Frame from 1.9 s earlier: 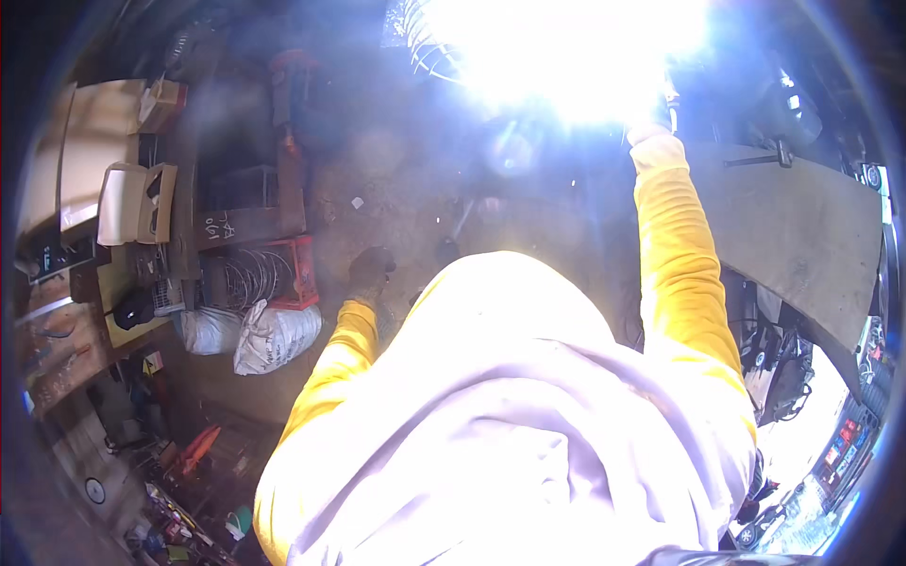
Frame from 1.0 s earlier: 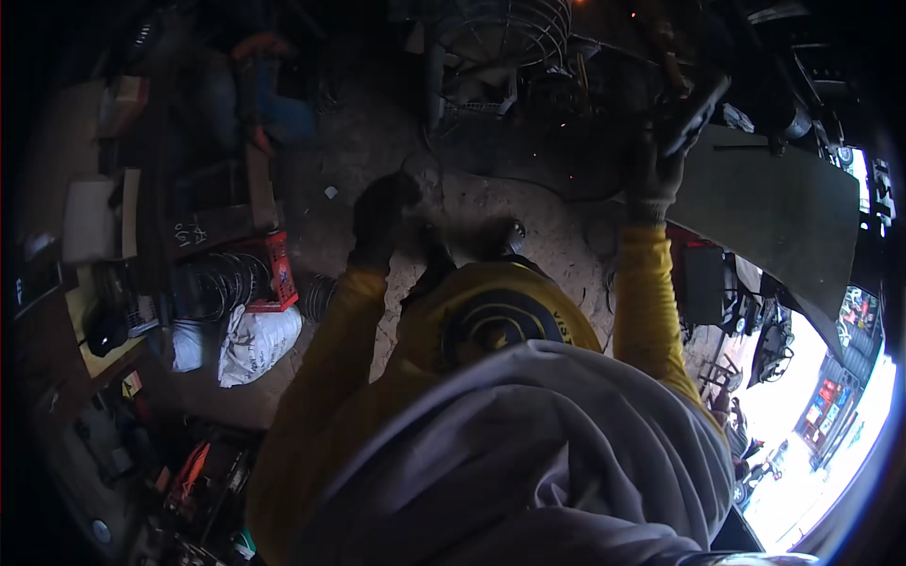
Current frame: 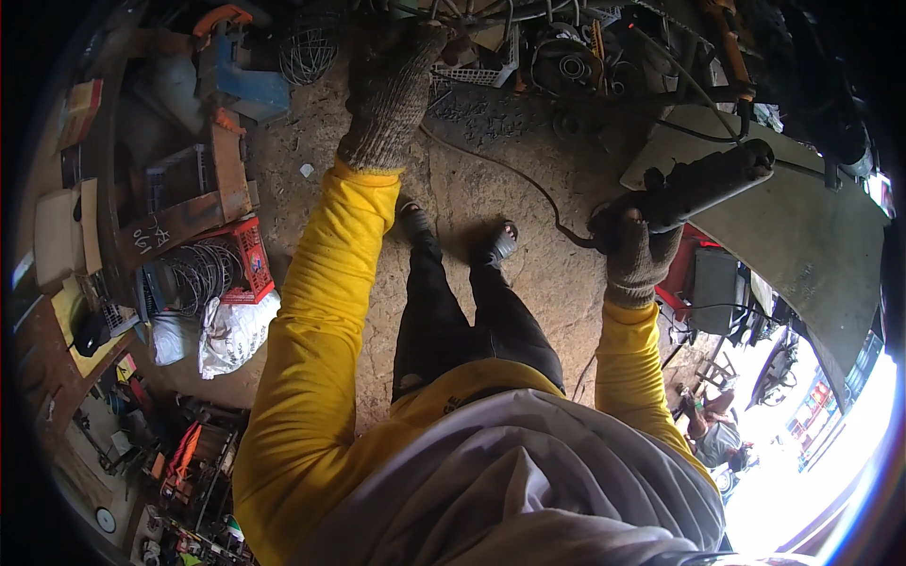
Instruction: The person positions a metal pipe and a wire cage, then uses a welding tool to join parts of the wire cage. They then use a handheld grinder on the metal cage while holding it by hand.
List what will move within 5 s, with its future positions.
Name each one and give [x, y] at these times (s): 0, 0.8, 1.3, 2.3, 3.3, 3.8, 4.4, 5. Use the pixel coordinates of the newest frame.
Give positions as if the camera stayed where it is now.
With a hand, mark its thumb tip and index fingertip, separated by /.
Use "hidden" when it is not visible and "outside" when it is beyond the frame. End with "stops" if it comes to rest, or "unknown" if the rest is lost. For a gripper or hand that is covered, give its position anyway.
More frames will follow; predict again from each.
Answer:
welding electrode holder with tubular handle: [699, 187] [685, 177] [682, 174] [680, 168] [680, 169] [679, 168] [676, 141] [658, 121]
large domed wire cage: [488, 8] [490, 10] [490, 8] outside outside outside outside outside
right hand: [634, 210]/[655, 170] [615, 208]/[640, 165] [613, 204]/[633, 165] [611, 200]/[633, 159] [609, 200]/[631, 159] [608, 200]/[631, 157] [599, 180]/[618, 140] [584, 169]/[604, 126]

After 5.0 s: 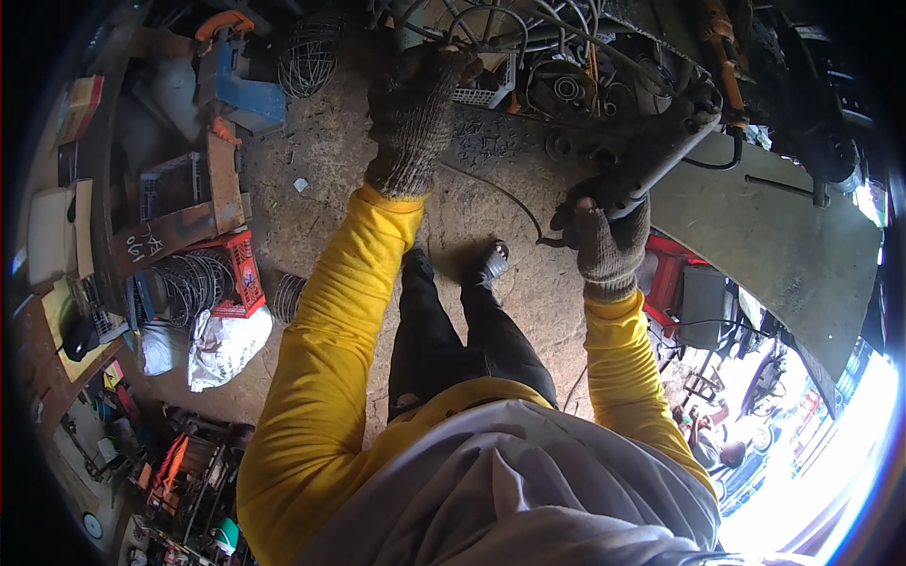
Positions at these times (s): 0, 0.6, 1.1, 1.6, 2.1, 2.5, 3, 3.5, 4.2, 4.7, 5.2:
welding electrode holder with tubular handle: [657, 151] [652, 142] [645, 133] [644, 132] [643, 132] [671, 150] [716, 65] [685, 42] hidden hidden [706, 167]
large domed wire cage: [491, 20] [491, 19] [491, 18] [489, 20] [489, 20] [488, 19] [484, 12] [484, 15] [475, 16] [469, 17] [487, 11]
right hand: [585, 198]/[604, 155] [581, 189]/[601, 147] [576, 184]/[593, 144] [573, 184]/[592, 148] [573, 183]/[591, 163] [589, 185]/[607, 163] [667, 99]/[688, 104] [657, 75]/[682, 77] [663, 72]/[684, 71] [666, 75]/[699, 76] [639, 200]/[668, 155]

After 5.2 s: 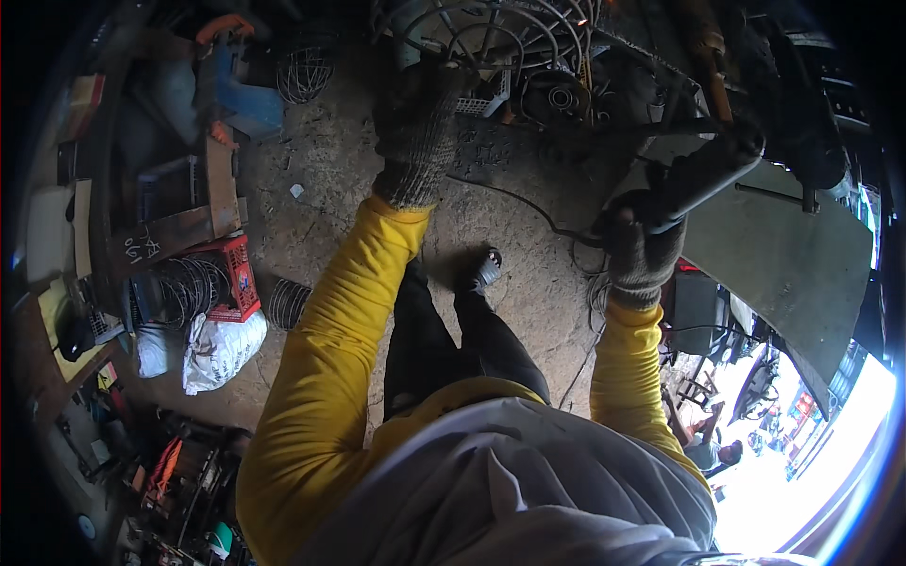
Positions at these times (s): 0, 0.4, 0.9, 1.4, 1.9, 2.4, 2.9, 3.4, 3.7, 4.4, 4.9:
welding electrode holder with tubular handle: [694, 178] [662, 155] [645, 143] [645, 139] [643, 136] [638, 133] [675, 130] [643, 133] [634, 127] [665, 136] [640, 127]
large domed wire cage: [484, 25] [487, 29] [486, 30] [485, 31] [483, 31] [490, 32] [497, 33] [482, 33] [491, 32] [510, 30] hidden
left hand: [455, 76]/[447, 63] [453, 73]/[450, 61] [457, 72]/[451, 63] [458, 71]/[452, 61] [454, 70]/[449, 62] [457, 75]/[448, 61] [462, 70]/[452, 58] [452, 76]/[448, 63] [454, 78]/[449, 67] [477, 66]/[470, 57] [457, 67]/[460, 62]
right hand: [627, 211]/[657, 166] [592, 202]/[621, 161] [580, 194]/[604, 166] [578, 190]/[601, 170] [585, 190]/[601, 153] [574, 188]/[604, 156] [593, 190]/[622, 151] [580, 188]/[601, 155] [573, 184]/[600, 147] [599, 184]/[643, 141] [575, 177]/[606, 147]

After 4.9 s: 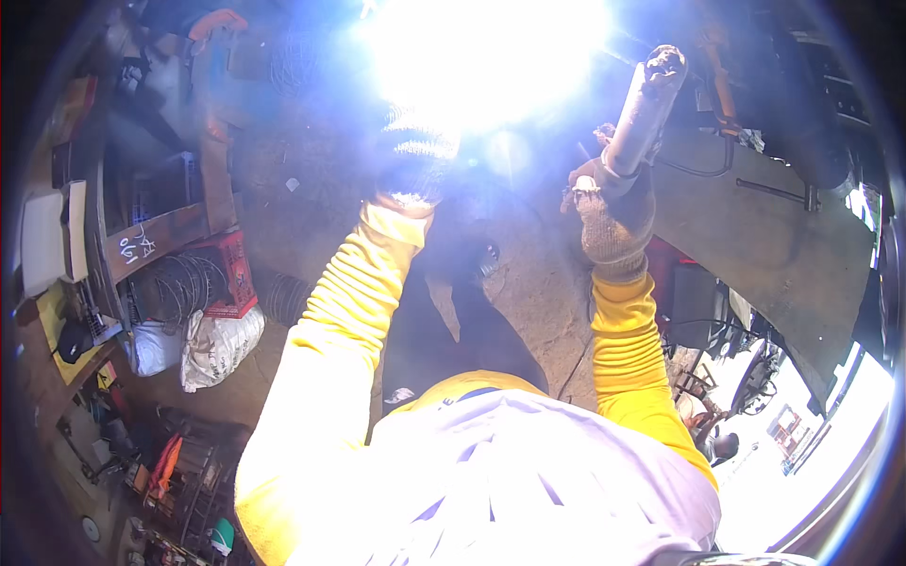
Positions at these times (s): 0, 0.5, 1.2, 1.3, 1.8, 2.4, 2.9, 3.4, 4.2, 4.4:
welding electrode holder with tubular handle: [640, 122] [659, 135] [687, 157] [699, 167] [744, 209] [648, 132] [630, 118] [628, 112] [773, 233] [818, 249]
large domed wire cage: hidden hidden [484, 21] [484, 19] [489, 9] [487, 17] [482, 17] [502, 3] outside outside
left hand: [451, 61]/[454, 55] [446, 70]/[447, 62] [450, 72]/[441, 64] [458, 75]/[442, 68] [446, 62]/[452, 60] [451, 76]/[459, 61] [448, 70]/[462, 61] [457, 67]/[464, 57] [445, 115]/[443, 101] [369, 240]/[362, 240]
right hand: [573, 173]/[605, 142] [574, 184]/[599, 158] [614, 195]/[631, 166] [626, 201]/[644, 171] [683, 219]/[707, 192] [588, 189]/[607, 159] [575, 180]/[599, 144] [576, 176]/[608, 128] [703, 242]/[738, 221] [778, 253]/[791, 247]

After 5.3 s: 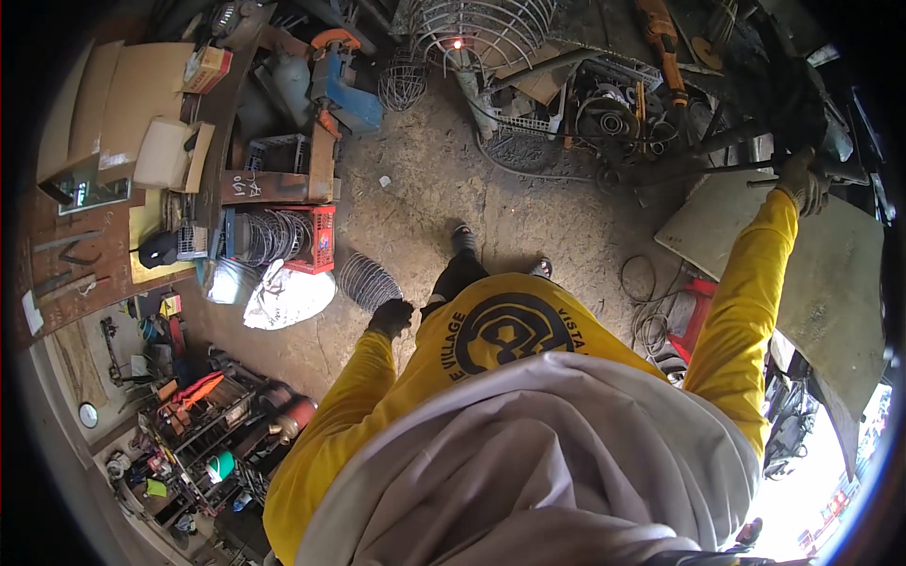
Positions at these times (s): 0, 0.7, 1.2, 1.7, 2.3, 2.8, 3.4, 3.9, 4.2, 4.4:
welding electrode holder with tubular handle: [828, 170] [809, 164] stops
large domed wire cage: [481, 28] [481, 28] [453, 47] [457, 61] hidden hidden hidden [475, 54] stops
left hand: [406, 322]/[405, 317] [433, 138]/[442, 138] [460, 82]/[465, 71] [464, 86]/[459, 74] [465, 83]/[464, 69] [466, 77]/[466, 74] [462, 89]/[463, 80] [411, 323]/[402, 329] [446, 137]/[459, 143] [447, 80]/[463, 77]
right hand: [791, 138]/[812, 170] [638, 125]/[651, 114] [495, 77]/[489, 76] [503, 66]/[485, 66] [490, 80]/[481, 77] [503, 69]/[488, 70] [507, 73]/[488, 69] [587, 340]/[584, 353] [568, 251]/[566, 248] [535, 142]/[532, 135]

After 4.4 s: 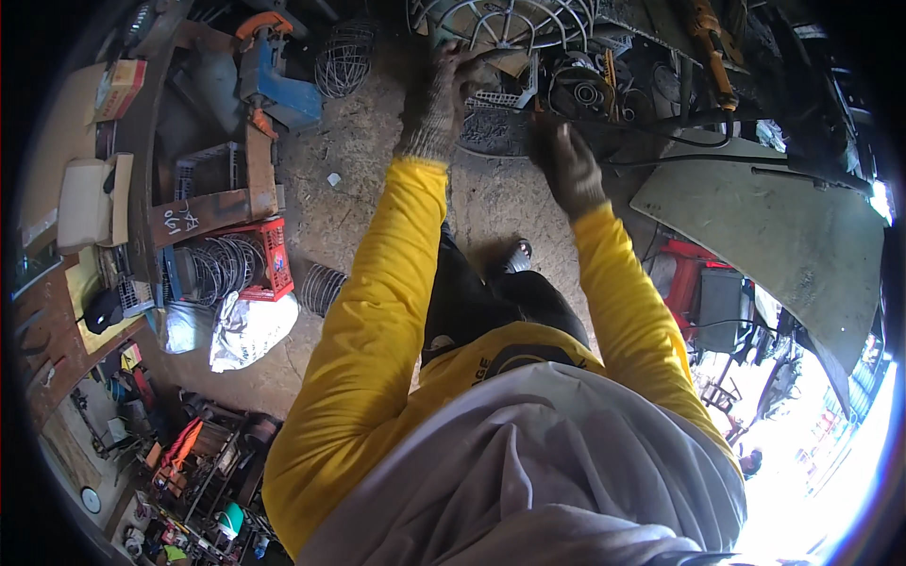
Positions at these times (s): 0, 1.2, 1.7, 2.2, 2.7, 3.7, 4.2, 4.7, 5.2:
large domed wire cage: [501, 21] outside stops
left hand: [443, 58]/[458, 52] [400, 192]/[402, 207] [395, 305]/[392, 314] [408, 267]/[398, 263] [358, 227]/[358, 234] [377, 195]/[370, 204] [369, 251]/[369, 239] [364, 218]/[361, 208] [400, 287]/[388, 281]
right hand: [552, 133]/[543, 122] [571, 253]/[571, 248] [573, 299]/[576, 290] [566, 265]/[570, 261] [558, 266]/[560, 265] [552, 250]/[550, 250] [541, 275]/[539, 280] [547, 239]/[542, 248] [558, 315]/[560, 317]

